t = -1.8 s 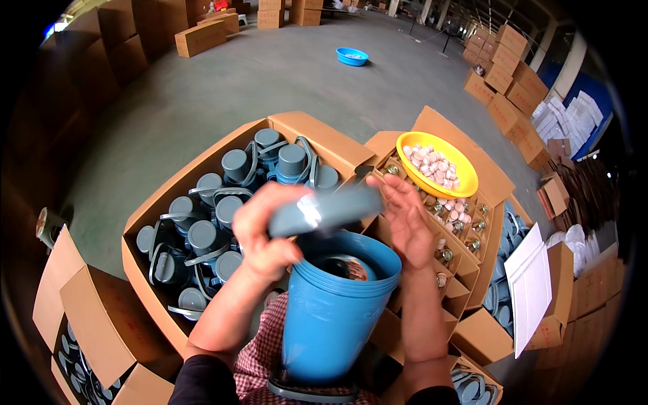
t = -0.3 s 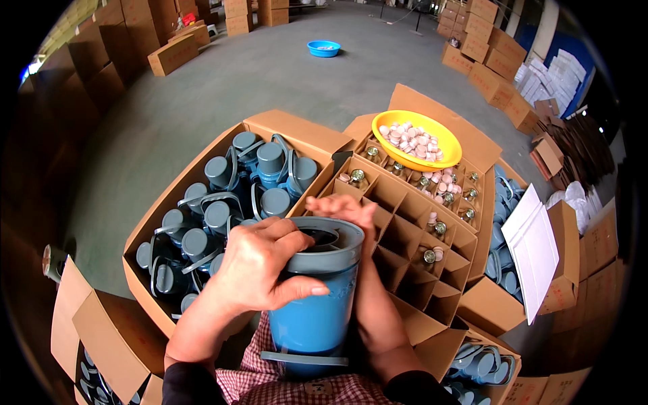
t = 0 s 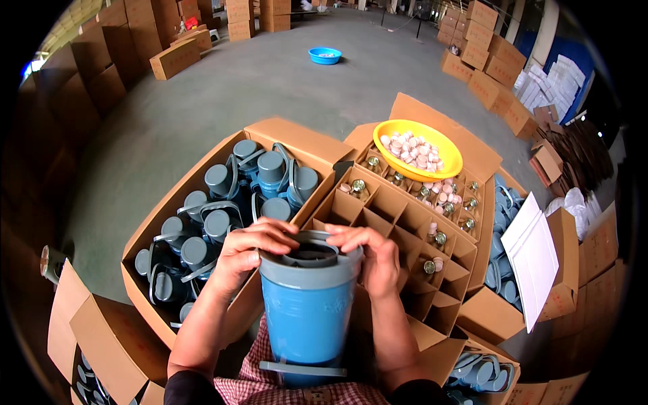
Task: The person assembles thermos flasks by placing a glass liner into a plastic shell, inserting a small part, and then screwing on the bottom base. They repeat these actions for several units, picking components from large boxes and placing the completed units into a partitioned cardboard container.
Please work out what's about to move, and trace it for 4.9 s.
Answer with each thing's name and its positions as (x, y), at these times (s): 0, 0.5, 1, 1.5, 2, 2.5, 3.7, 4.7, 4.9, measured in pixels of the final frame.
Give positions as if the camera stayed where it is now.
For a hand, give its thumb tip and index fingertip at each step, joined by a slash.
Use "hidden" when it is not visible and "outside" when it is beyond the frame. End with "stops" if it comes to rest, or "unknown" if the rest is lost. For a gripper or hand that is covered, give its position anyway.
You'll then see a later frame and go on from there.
blue thermos flask shell: (308, 314) (314, 314) (315, 315) (333, 354) (315, 314) (282, 258) (202, 181) (228, 197) (241, 189)
grey thermos base: (310, 257) (322, 258) (324, 260) (344, 334) (324, 234) (240, 189) hidden hidden hidden
left hand: (261, 260)/(288, 253) (291, 275)/(293, 265) (272, 247)/(302, 248) (371, 282)/(387, 279) (278, 289)/(299, 293) (262, 276)/(269, 282) (211, 205)/(223, 209) (219, 210)/(225, 228) (236, 209)/(242, 220)
right hand: (394, 245)/(342, 252) (400, 240)/(333, 242) (384, 249)/(349, 259) (367, 352)/(356, 343) (407, 268)/(383, 229) (346, 373)/(353, 348) (234, 147)/(228, 124) (273, 184)/(277, 166) (235, 187)/(236, 158)

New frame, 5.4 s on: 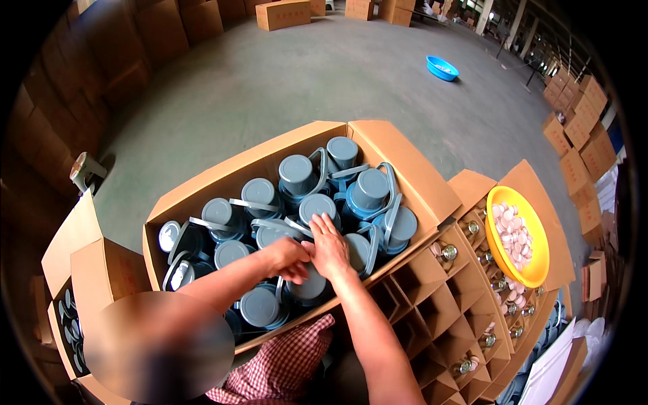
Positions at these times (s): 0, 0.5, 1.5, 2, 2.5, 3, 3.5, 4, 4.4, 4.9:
blue thermos flask shell: (297, 176) (292, 175) (373, 401) (383, 400) (378, 399) outside outside stops
grey thermos base: hidden hidden (427, 261) (461, 302) (459, 303) (402, 375) (428, 356) (435, 334) (426, 332) (426, 322)
left hand: (307, 248)/(311, 256) (313, 176)/(308, 164) outside outside outside (317, 315)/(346, 287) (414, 382)/(400, 337) (430, 357)/(425, 327) (401, 356)/(432, 326) (411, 338)/(427, 318)
right hand: (305, 245)/(312, 221) (308, 252)/(310, 229) (468, 270)/(456, 263) (490, 306)/(483, 305) (489, 303)/(483, 302) (447, 364)/(437, 361) (452, 332)/(455, 326) (469, 364)/(471, 357) (472, 366)/(487, 355) (447, 357)/(461, 351)

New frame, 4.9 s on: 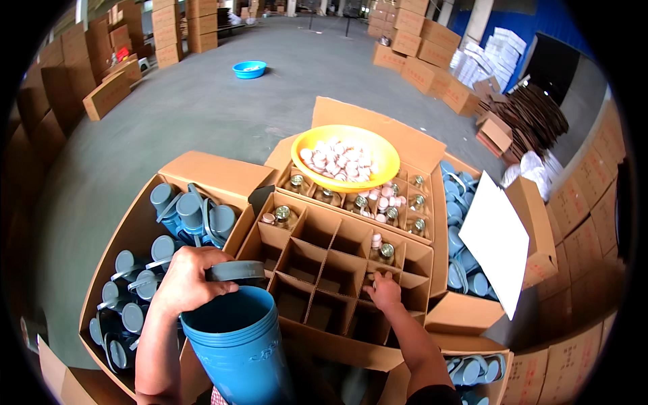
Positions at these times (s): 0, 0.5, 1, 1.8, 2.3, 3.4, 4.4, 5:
blue thermos flask shell: (239, 349) (239, 349) (239, 349) (239, 349) (243, 378) (242, 381) (249, 382) (275, 378)
grey thermos base: (234, 271) (226, 238) (189, 222) (146, 244) (196, 332) (209, 339) (231, 332) (244, 363)
silvery glass liner: (373, 278) (379, 280) (149, 294) (168, 369) hidden hidden hidden hidden
small pinkish-white stopper: (396, 271) (399, 265) (223, 313) hidden hidden hidden hidden hidden
left hand: (233, 289)/(231, 268) (195, 236)/(221, 234) (208, 227)/(233, 212) (124, 258)/(148, 240) (178, 356)/(195, 321) (224, 374)/(198, 347) (227, 369)/(222, 336) (251, 332)/(267, 333)
right hand: (366, 290)/(375, 276) (393, 281)/(402, 246) (255, 297)/(193, 274) (233, 347)/(208, 324) (265, 271)/(243, 260) (257, 329)/(257, 325) (284, 275)/(221, 304) (246, 366)/(243, 347)

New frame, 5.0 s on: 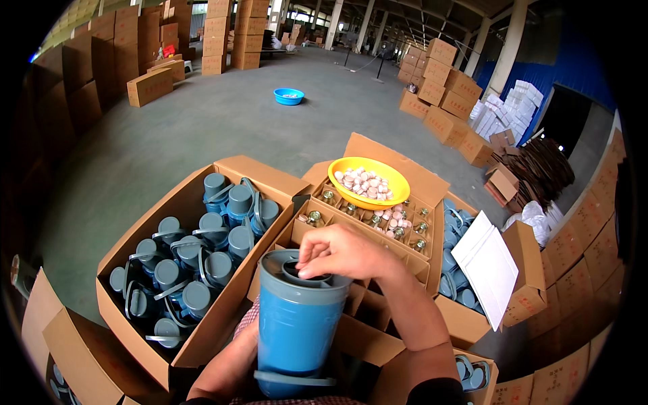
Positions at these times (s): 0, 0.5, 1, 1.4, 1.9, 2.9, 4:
blue thermos flask shell: (298, 329) (304, 333) (288, 349) (289, 341) (244, 319) (181, 200) (190, 205)
grey thermos base: (304, 274) (317, 278) (294, 302) (300, 287) (212, 255) hidden hidden
left hand: (287, 287)/(298, 291) (266, 308)/(276, 317) (280, 292)/(296, 306) (259, 295)/(275, 309) (220, 333)/(227, 329) (185, 221)/(192, 216) (217, 201)/(215, 183)
right hand: (307, 274)/(305, 264) (317, 269)/(322, 255) (304, 306)/(282, 298) (311, 282)/(294, 258) (323, 392)/(321, 393) (180, 175)/(180, 173) (235, 228)/(234, 227)

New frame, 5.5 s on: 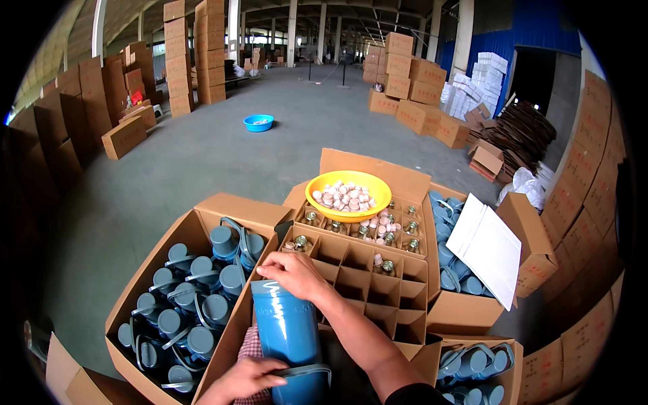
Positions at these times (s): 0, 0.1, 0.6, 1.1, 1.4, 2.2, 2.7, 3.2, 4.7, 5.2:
blue thermos flask shell: (289, 339) (286, 344) (268, 317) stops
grey thermos base: (273, 288) (274, 294) (263, 283) (266, 261) (268, 263) (267, 261) (275, 261) (255, 235) (213, 247) (255, 278)
silvery glass liner: (387, 267) (387, 267) (387, 267) (387, 267) (387, 267) (387, 267) (381, 273) (386, 265) (249, 291) hidden
left hand: (285, 373)/(279, 367) (229, 332)/(239, 326) (195, 291)/(213, 247) (263, 276)/(255, 260) (268, 276)/(262, 258) (266, 271)/(260, 258) (275, 271)/(269, 257) (229, 226)/(236, 227) (189, 252)/(186, 244) (238, 296)/(245, 276)
right hand: (259, 268)/(268, 273) (263, 273)/(268, 277) (322, 252)/(281, 240) (334, 257)/(335, 255) (387, 262)/(393, 265) (386, 255)/(394, 255) (377, 269)/(383, 268) (392, 271)/(393, 246) (254, 300)/(274, 280) (308, 243)/(288, 245)

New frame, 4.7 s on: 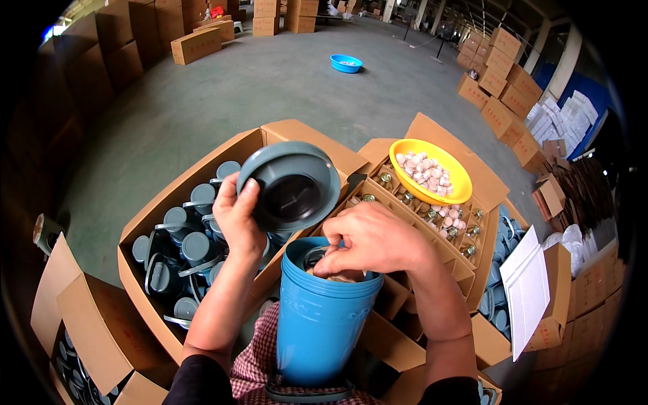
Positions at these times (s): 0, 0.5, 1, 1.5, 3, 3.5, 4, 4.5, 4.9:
blue thermos flask shell: (322, 316) (322, 316) (321, 337) (315, 338) (319, 319) (321, 330) (347, 329) (352, 318) (340, 316)
grey thermos base: (289, 186) (342, 249) (352, 263) (342, 263) (359, 263) (376, 266) (374, 305) (395, 281) (383, 279)
left hand: (253, 183)/(251, 171) (314, 269)/(326, 240) (327, 298)/(339, 269) (340, 309)/(338, 268) (349, 277)/(346, 260) (376, 285)/(362, 271) (356, 292)/(370, 305) (323, 331)/(317, 323) (314, 325)/(309, 323)
right hand: (322, 270)/(351, 249) (412, 224)/(382, 214) (414, 269)/(383, 258) (399, 270)/(360, 262) (420, 234)/(359, 232) (381, 231)/(357, 236) (382, 304)/(377, 285) (394, 272)/(400, 265) (377, 273)/(382, 260)

